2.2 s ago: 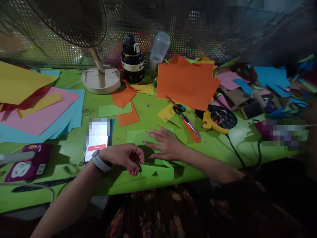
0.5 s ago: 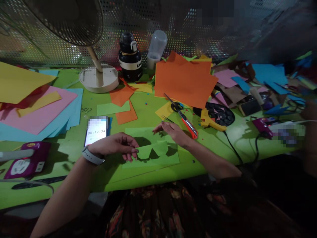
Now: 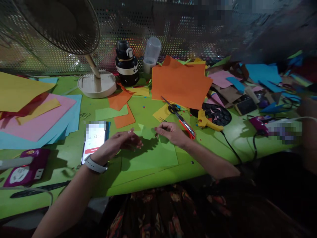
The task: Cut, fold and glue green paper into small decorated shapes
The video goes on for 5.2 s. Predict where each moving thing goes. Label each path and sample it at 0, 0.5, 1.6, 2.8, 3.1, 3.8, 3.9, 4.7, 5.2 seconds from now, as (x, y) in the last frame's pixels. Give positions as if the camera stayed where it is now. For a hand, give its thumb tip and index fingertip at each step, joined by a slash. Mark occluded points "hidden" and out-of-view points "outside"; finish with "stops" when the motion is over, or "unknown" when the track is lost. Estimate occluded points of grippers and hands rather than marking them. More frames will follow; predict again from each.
notched green paper cutout: (148, 133) (150, 134) (142, 123) (140, 124) (138, 124) (141, 131) (141, 131) (145, 134) (145, 135)
left hand: (134, 132)/(139, 139) (140, 136)/(139, 135) (131, 127)/(127, 126) (129, 128)/(126, 126) (130, 128)/(125, 126) (136, 132)/(132, 131) stops
right hand: (155, 130)/(156, 135) (152, 133)/(151, 135) (199, 121)/(203, 114) (145, 156)/(141, 140) (160, 129)/(146, 130) (141, 138)/(135, 124) (141, 139)/(135, 125) (146, 130)/(141, 129) (145, 131)/(140, 130)

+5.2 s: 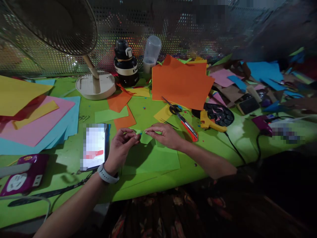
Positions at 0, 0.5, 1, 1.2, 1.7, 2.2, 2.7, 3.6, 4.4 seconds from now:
right hand: (147, 134)/(141, 133) (147, 134)/(143, 133) (148, 133)/(143, 132) (148, 133)/(143, 132) (148, 134)/(143, 133) (148, 134)/(143, 133) (145, 144)/(139, 137) (148, 137)/(146, 135) (149, 135)/(146, 135)

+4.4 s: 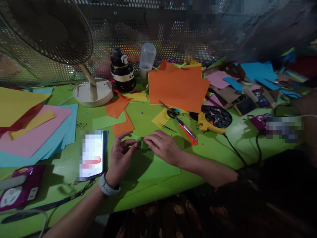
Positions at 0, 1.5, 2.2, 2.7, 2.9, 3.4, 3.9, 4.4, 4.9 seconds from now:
left hand: (138, 146)/(130, 134) (140, 147)/(133, 136) (139, 148)/(134, 137) (138, 148)/(136, 140) (139, 149)/(135, 138) (137, 145)/(131, 134) (138, 143)/(131, 131) (138, 143)/(129, 128) (141, 142)/(140, 140)

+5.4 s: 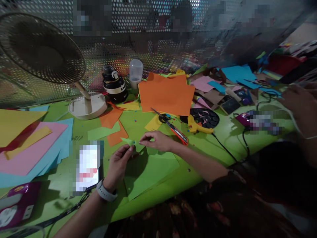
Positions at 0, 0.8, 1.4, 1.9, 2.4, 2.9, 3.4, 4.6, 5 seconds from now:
notched green paper cutout: (139, 145) (138, 146) (137, 147) (140, 142) (135, 131) stops
blue paper strip: hidden hidden hidden hidden (164, 116) (124, 151) (131, 150) (121, 140) (122, 141)
black-handled scissors: (163, 119) (163, 119) (163, 119) (163, 119) (163, 119) (163, 119) (163, 118) (141, 149) (145, 150)
left hand: (134, 149)/(132, 147) (134, 153)/(131, 152) (129, 150)/(129, 149) (127, 147)/(126, 146) (123, 142)/(128, 149) (136, 150)/(139, 149) (132, 151)/(137, 150) (125, 145)/(127, 144) (129, 148)/(130, 148)
right hand: (139, 145)/(140, 145) (139, 145)/(139, 145) (139, 143)/(138, 143) (169, 116)/(169, 116) (162, 122)/(158, 122) (159, 122)/(161, 121) (164, 120)/(168, 120) (139, 162)/(141, 146) (142, 159)/(144, 149)

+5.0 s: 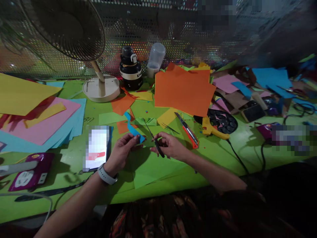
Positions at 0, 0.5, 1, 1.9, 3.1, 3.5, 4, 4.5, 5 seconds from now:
black-handled scissors: (157, 143) (157, 151) stops
left hand: (139, 138)/(140, 138) (137, 135)/(138, 136) (138, 137)/(136, 140) (138, 138)/(136, 133) (140, 140)/(140, 137) (139, 140)/(141, 137) (139, 140)/(141, 136) (133, 134)/(136, 132) (135, 135)/(137, 133)
right hand: (152, 152)/(154, 142) (155, 167)/(157, 157) (155, 167)/(156, 157) (154, 165)/(156, 156) stops

